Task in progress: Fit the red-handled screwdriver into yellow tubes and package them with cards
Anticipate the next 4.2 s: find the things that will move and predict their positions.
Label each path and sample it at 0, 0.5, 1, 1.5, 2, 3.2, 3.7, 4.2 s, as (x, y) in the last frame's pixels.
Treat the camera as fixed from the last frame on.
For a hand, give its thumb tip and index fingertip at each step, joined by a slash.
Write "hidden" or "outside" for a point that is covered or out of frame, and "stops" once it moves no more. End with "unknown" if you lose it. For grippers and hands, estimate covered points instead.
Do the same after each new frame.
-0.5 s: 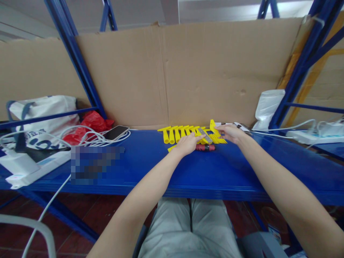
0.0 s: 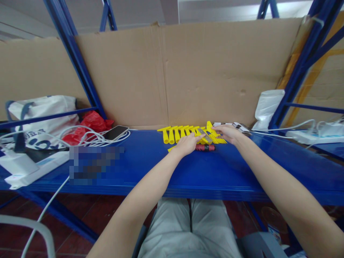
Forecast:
yellow plastic clamp plate: (211, 130) (206, 134) stops
right hand: (211, 129)/(212, 128) (206, 131)/(209, 132) (204, 133)/(205, 135) (201, 133)/(208, 133) (204, 133)/(208, 135) (204, 132)/(209, 133) (205, 131)/(208, 133) (234, 137)/(230, 136)

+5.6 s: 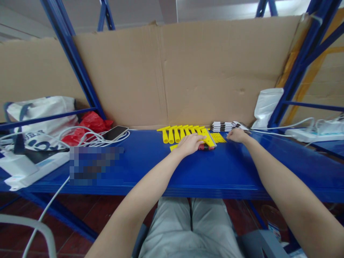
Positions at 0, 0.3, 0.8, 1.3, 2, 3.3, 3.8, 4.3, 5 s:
left hand: (202, 141)/(205, 138) (203, 142)/(206, 138) (203, 144)/(208, 140) (203, 142)/(207, 139) (203, 142)/(207, 139) (201, 139)/(204, 135) (201, 139)/(203, 135) (198, 140)/(201, 128) (195, 139)/(200, 129)
right hand: (227, 137)/(228, 139) (211, 130)/(212, 131) (208, 133)/(209, 134) (206, 132)/(208, 128) (207, 133)/(207, 128) (207, 130)/(211, 132) (206, 131)/(207, 133) (203, 132)/(204, 133) (229, 129)/(228, 131)

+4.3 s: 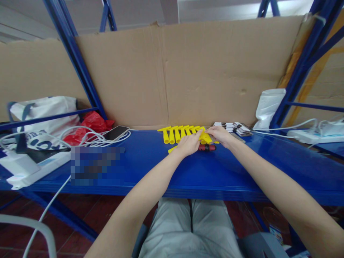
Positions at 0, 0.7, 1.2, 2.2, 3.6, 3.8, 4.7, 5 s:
yellow scraper handle with blade: (197, 140) (195, 140) (196, 140) (194, 133) (190, 146) (189, 146) (187, 145) (186, 145)
yellow plastic clamp plate: (205, 136) (205, 134) (205, 134) (199, 128) (194, 129) (192, 129) (188, 128) (186, 129)
left hand: (199, 141)/(202, 129) (196, 140)/(201, 130) (197, 141)/(202, 130) (196, 132)/(200, 125) (199, 135)/(198, 134) (197, 135)/(197, 134) (193, 134)/(192, 133) (192, 134)/(191, 132)
right hand: (204, 132)/(205, 133) (230, 130)/(230, 132) (232, 137)/(229, 138) (230, 132)/(229, 134) (204, 130)/(201, 131) (206, 131)/(199, 131) (206, 137)/(207, 139) (207, 152)/(213, 150)

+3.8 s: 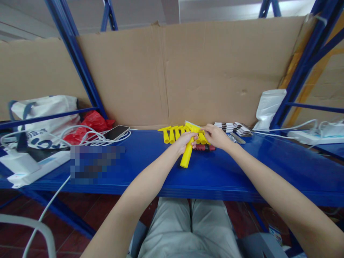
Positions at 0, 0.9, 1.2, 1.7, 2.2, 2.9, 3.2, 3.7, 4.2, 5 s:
yellow plastic clamp plate: (192, 129) (188, 128) (186, 129) (185, 128) (190, 131) (192, 132) (192, 132) (193, 132) (190, 130) (184, 128)
red-handled screwdriver: (203, 148) (203, 148) (203, 147) (210, 132) (227, 119) (227, 118) (227, 118) (229, 119) (224, 119) (216, 119)
left hand: (197, 135)/(197, 134) (193, 134)/(192, 133) (192, 134)/(191, 132) (191, 133)/(190, 132) (194, 137)/(193, 134) (197, 139)/(195, 137) stops
right hand: (206, 132)/(199, 131) (206, 137)/(207, 139) (207, 153)/(213, 150) (214, 125)/(220, 128) (237, 104)/(240, 111) (241, 103)/(240, 108) (241, 103)/(241, 109) (242, 104)/(245, 113) (236, 106)/(239, 110) (229, 108)/(229, 110)

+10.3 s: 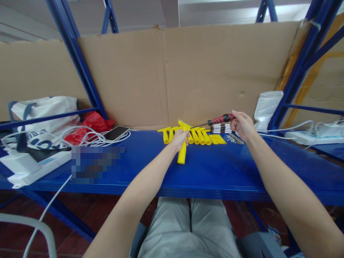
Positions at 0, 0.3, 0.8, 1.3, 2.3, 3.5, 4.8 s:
yellow plastic clamp plate: (184, 126) (184, 126) (184, 126) (184, 126) (185, 126) (185, 127) (191, 130)
red-handled screwdriver: (218, 120) (218, 120) (216, 119) (217, 120) (218, 123) (204, 141) (200, 145)
left hand: (190, 133)/(188, 132) (190, 133)/(188, 132) (189, 134)/(188, 132) (189, 133)/(189, 132) (190, 133)/(189, 133) (190, 134)/(189, 133) (189, 141)/(197, 134)
right hand: (231, 109)/(235, 116) (232, 109)/(231, 114) (230, 110)/(234, 116) (230, 110)/(236, 118) (229, 114)/(231, 122) (208, 135)/(214, 140) (230, 135)/(224, 136)

